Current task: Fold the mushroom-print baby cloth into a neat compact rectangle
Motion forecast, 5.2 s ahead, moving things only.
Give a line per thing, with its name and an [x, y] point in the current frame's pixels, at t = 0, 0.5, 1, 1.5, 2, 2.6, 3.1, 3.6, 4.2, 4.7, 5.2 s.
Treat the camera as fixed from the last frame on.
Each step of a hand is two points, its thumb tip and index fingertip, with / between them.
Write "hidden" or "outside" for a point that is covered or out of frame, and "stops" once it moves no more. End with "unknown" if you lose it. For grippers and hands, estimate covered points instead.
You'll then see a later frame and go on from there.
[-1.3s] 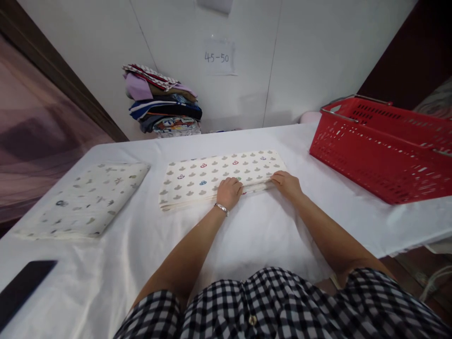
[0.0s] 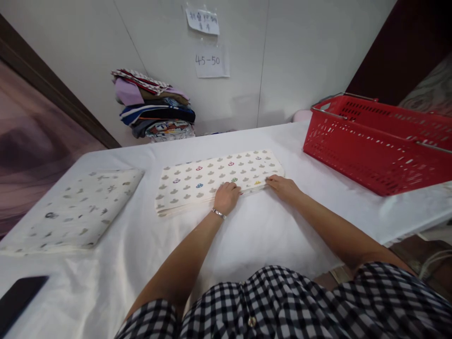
left hand: [240, 192]/[240, 193] [239, 191]/[240, 192] [240, 191]/[240, 191] [245, 195]/[248, 186] [249, 200]/[248, 186] [251, 202]/[249, 187] [222, 207]/[216, 192] [164, 213]/[168, 211] [189, 187]/[181, 181] [188, 188]/[179, 181] [192, 173]/[184, 167]
right hand: [270, 185]/[264, 184] [273, 182]/[267, 182] [276, 181]/[269, 181] [275, 184]/[269, 183] [256, 177]/[256, 167] [258, 169]/[261, 160] [259, 171]/[262, 164] [259, 171]/[262, 164] [258, 170]/[261, 164] [231, 167]/[233, 159] [235, 165]/[236, 158]

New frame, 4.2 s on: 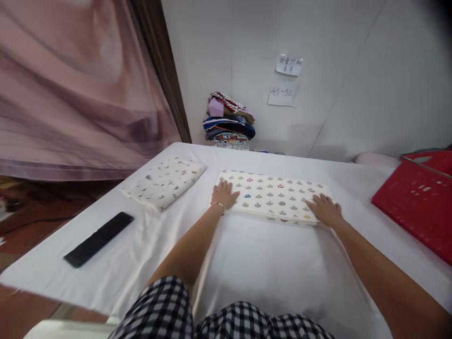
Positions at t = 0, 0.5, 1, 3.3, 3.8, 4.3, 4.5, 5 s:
mushroom-print baby cloth: [272, 197] [269, 194] [267, 194] [269, 187] [268, 187] [269, 187] [271, 186] [272, 187]
left hand: [238, 191]/[232, 183] [237, 191]/[230, 183] [244, 180]/[237, 172] [225, 162]/[221, 160] [225, 178]/[217, 173] unknown
right hand: [309, 201]/[312, 195] [280, 187]/[282, 180] [284, 187]/[286, 180] [326, 183]/[330, 181] [327, 194]/[331, 193] [330, 205]/[338, 200] [341, 205]/[342, 201] [316, 211]/[311, 209]

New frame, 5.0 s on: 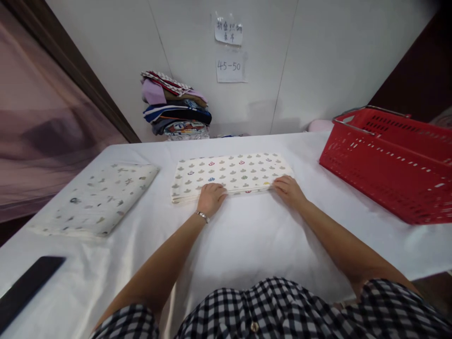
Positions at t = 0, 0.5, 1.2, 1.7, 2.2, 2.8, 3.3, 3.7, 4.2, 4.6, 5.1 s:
right hand: [275, 187]/[271, 186] [256, 187]/[253, 188] stops

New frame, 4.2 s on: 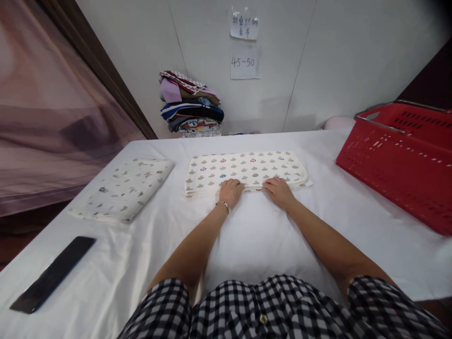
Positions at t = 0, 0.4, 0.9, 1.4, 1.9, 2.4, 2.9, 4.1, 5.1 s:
right hand: [266, 187]/[262, 187] [267, 188]/[262, 186] [265, 186]/[262, 185] [268, 187]/[262, 184] [264, 185]/[261, 183] [268, 185]/[263, 186] [268, 186]/[263, 185] [267, 186]/[263, 184] [292, 182]/[288, 183]

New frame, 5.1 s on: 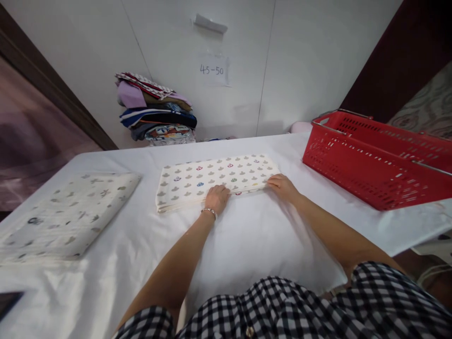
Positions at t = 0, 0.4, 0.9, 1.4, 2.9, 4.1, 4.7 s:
right hand: [269, 183]/[265, 185] [255, 186]/[252, 188] [258, 190]/[253, 190] [281, 177]/[277, 178] [272, 176]/[277, 176] [276, 175]/[278, 172] [259, 177]/[258, 169]

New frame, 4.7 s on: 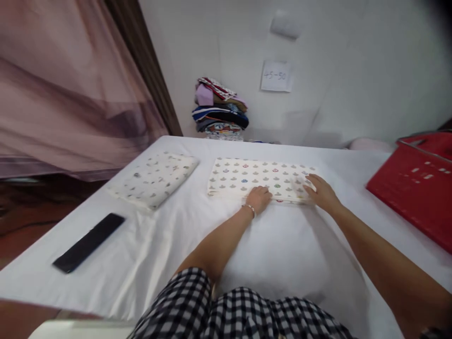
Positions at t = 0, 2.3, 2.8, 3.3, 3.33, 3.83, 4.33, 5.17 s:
mushroom-print baby cloth: [263, 181] [267, 182] [267, 184] [264, 198] stops
left hand: [270, 199]/[269, 199] [217, 183]/[213, 184] [218, 186]/[212, 185] [204, 204]/[200, 196] [204, 203]/[199, 195] [231, 192]/[223, 181] [235, 183]/[228, 175] unknown

